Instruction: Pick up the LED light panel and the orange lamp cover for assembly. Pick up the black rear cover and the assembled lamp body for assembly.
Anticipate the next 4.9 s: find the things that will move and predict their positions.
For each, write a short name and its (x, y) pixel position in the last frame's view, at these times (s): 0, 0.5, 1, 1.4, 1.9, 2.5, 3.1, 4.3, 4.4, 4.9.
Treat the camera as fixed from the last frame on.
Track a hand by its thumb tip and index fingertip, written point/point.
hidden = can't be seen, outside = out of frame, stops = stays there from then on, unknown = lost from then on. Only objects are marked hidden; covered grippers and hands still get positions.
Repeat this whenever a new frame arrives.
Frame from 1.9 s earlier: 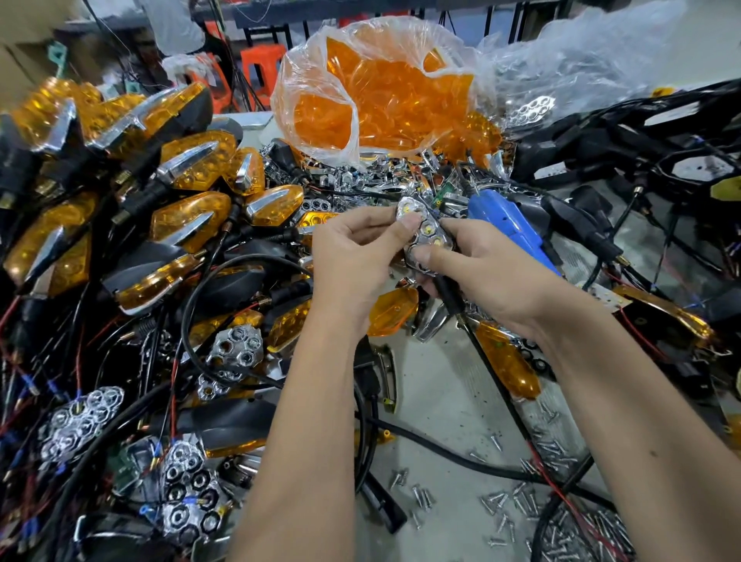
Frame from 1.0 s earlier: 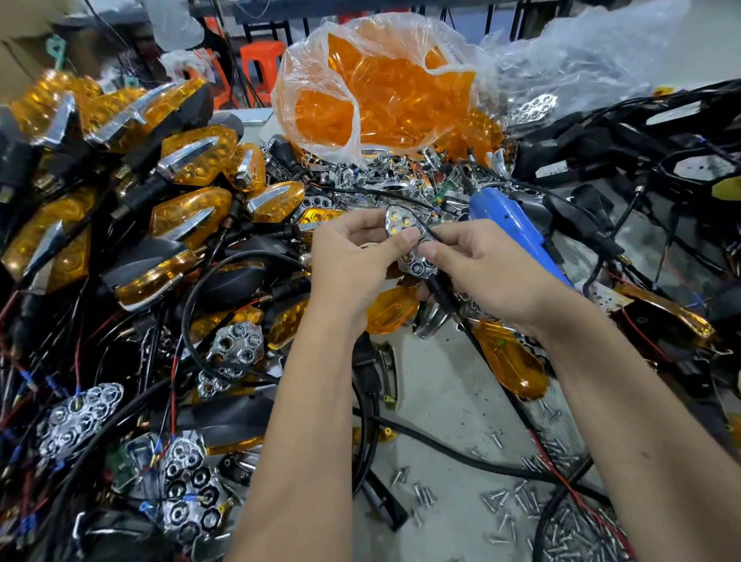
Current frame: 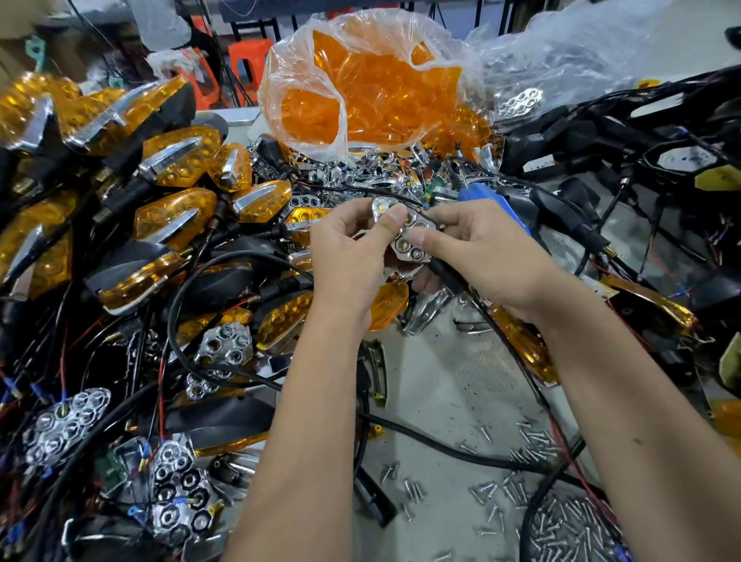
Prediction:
black lamp housing with chrome LED panel and cable: (404, 234) (392, 244) (396, 244) (393, 249) (397, 252) (398, 255) (401, 262) (473, 205) (475, 206) (495, 231)
orange lamp cover: (523, 345) (523, 345) (475, 264) (440, 219) (449, 206) (429, 251) (412, 259) (498, 199) (496, 207) (526, 230)
left hand: (399, 211)/(397, 213) (375, 222)/(389, 220) (395, 220)/(399, 218) (393, 226)/(397, 217) (396, 230)/(404, 215) (387, 203)/(414, 225) (389, 187)/(436, 219) (481, 213)/(469, 240) (487, 228)/(462, 243) (511, 243)/(475, 265)
right hand: (409, 233)/(406, 245) (471, 307)/(511, 312) (451, 246)/(461, 237) (438, 230)/(471, 212) (443, 205)/(425, 182) (415, 193)/(410, 211) (398, 204)/(398, 223) (491, 163)/(493, 180) (501, 159)/(491, 182) (567, 168)/(522, 210)

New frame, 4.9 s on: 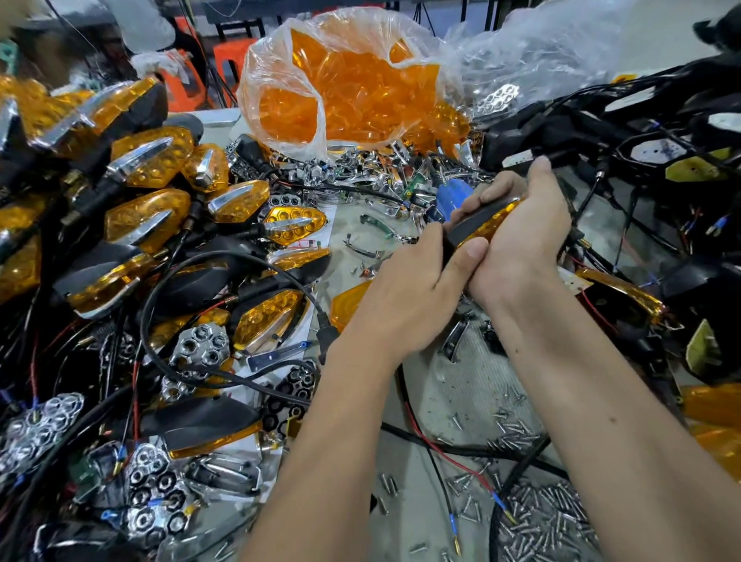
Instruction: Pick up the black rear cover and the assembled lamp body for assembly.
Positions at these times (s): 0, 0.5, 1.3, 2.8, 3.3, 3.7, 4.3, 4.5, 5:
black lamp housing with chrome LED panel and cable: (469, 226) (455, 222) (446, 210) (403, 220) (411, 227) (420, 211) (429, 216) (423, 217) (432, 219)
orange lamp cover: (491, 224) (479, 220) (470, 211) (415, 207) (411, 239) (416, 227) (425, 238) (421, 238) (424, 229)
left hand: (483, 237)/(451, 260) (457, 229)/(451, 255) (454, 221)/(454, 218) (388, 203)/(403, 198) (408, 210)/(403, 202) (402, 207)/(413, 201) (404, 230)/(421, 196) (415, 246)/(417, 198) (430, 240)/(428, 213)
right hand: (538, 162)/(493, 204) (504, 166)/(476, 200) (480, 141)/(449, 173) (402, 180)/(377, 207) (439, 191)/(439, 239) (465, 169)/(458, 224) (495, 171)/(459, 205) (502, 171)/(456, 198) (495, 153)/(446, 217)

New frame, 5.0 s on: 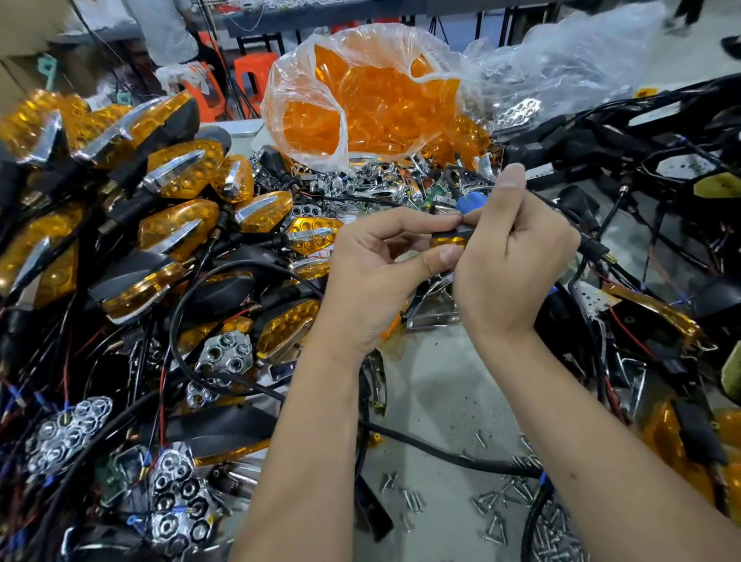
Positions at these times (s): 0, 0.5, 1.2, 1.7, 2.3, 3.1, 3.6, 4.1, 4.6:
black lamp housing with chrome LED panel and cable: (457, 233) (468, 232) (390, 267) (364, 280) (353, 267) (345, 263) (350, 269) (407, 259) (399, 285)
orange lamp cover: (449, 243) (461, 249) (369, 229) (345, 246) (362, 255) (353, 250) (356, 256) hidden hidden
left hand: (456, 255)/(454, 227) (443, 230)/(461, 221) (339, 190)/(361, 226) (286, 201)/(338, 242) (286, 198)/(327, 238) (257, 202)/(316, 240) (283, 193)/(312, 244) (336, 182)/(394, 235) (306, 180)/(365, 241)
right hand: (525, 169)/(471, 231) (512, 163)/(498, 215) (377, 228)/(375, 240) (352, 257)/(366, 264) (352, 285)/(354, 258) (348, 277)/(353, 250) (348, 279)/(355, 261) (426, 200)/(445, 256) (395, 255)/(381, 275)

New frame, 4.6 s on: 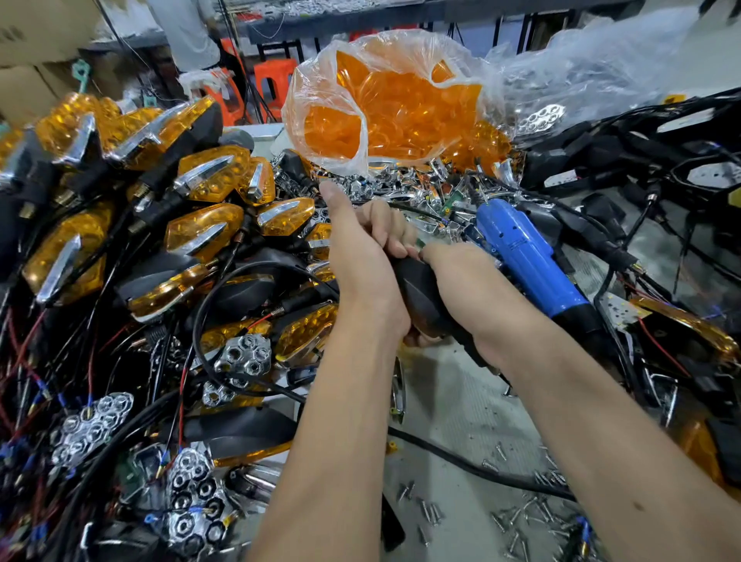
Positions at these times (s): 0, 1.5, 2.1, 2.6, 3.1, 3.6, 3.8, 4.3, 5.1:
black lamp housing with chrome LED panel and cable: (419, 290) (407, 276) (369, 268) (374, 268) (370, 265) (383, 261) (397, 269) (386, 271) (425, 259)
orange lamp cover: hidden (406, 254) (369, 247) (374, 249) (384, 249) (393, 249) (397, 249) (394, 258) (418, 242)
left hand: (329, 182)/(387, 245) (331, 188)/(404, 225) (292, 213)/(343, 241) (292, 212)/(341, 245) (293, 214)/(345, 245) (319, 194)/(366, 237) (320, 196)/(364, 236) (302, 206)/(345, 239) (397, 208)/(412, 240)
right hand: (415, 260)/(401, 279) (426, 243)/(406, 276) (385, 297)/(387, 258) (379, 286)/(388, 257) (378, 269)/(375, 268) (377, 283)/(379, 258) (397, 293)/(417, 262) (378, 289)/(400, 264) (407, 268)/(426, 235)

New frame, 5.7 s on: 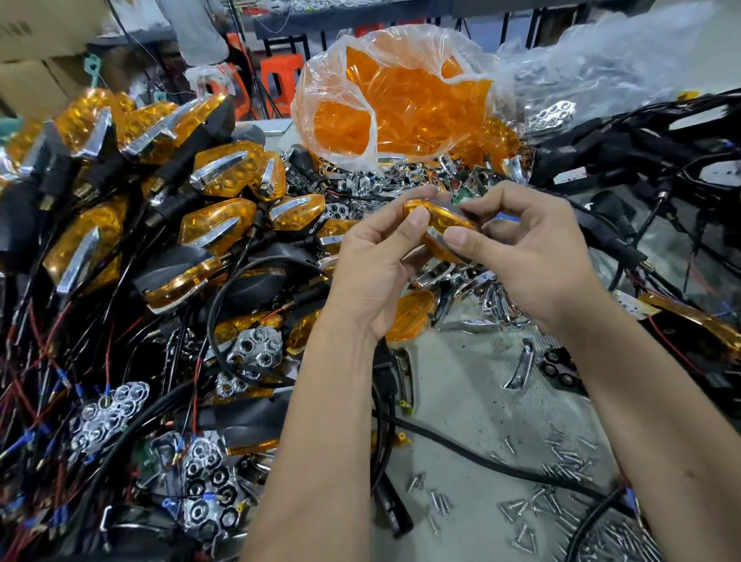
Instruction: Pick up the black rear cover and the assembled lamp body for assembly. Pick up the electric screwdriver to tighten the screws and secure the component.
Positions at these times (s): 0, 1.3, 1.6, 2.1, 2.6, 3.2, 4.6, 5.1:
black lamp housing with chrome LED panel and cable: (440, 238) (353, 226) (354, 247) (354, 253) (357, 256) (383, 248) (432, 259) (421, 262)
orange lamp cover: (440, 231) (333, 235) hidden hidden hidden hidden (412, 276) hidden
chrome trim strip: (467, 327) (467, 327) (465, 323) (463, 317) (459, 302) (476, 217) hidden hidden
left hand: (422, 217)/(436, 199) (335, 194)/(378, 203) (377, 213)/(371, 216) (377, 225)/(368, 224) (381, 229)/(372, 224) (393, 204)/(408, 227) (439, 216)/(457, 251) (420, 217)/(454, 252)
right hand: (445, 233)/(462, 217) (459, 307)/(465, 311) (447, 406)/(448, 402) (472, 311)/(475, 303) (459, 309)/(467, 303) (485, 217)/(459, 178) (535, 387)/(537, 395) (457, 243)/(458, 234)

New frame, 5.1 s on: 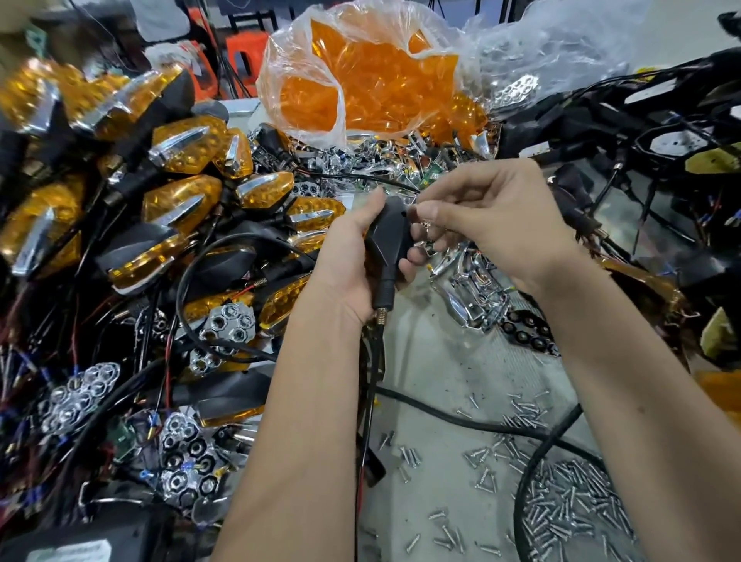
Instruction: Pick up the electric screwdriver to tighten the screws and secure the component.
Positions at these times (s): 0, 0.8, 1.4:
black lamp housing with chrome LED panel and cable: (389, 235) (397, 239) (409, 241)
small silver screw: (413, 211) (417, 220) (425, 223)
left hand: (387, 190)/(420, 224) (402, 191)/(426, 232) (418, 194)/(444, 233)
right hand: (422, 214)/(423, 205) (416, 222)/(419, 220) (429, 222)/(469, 228)

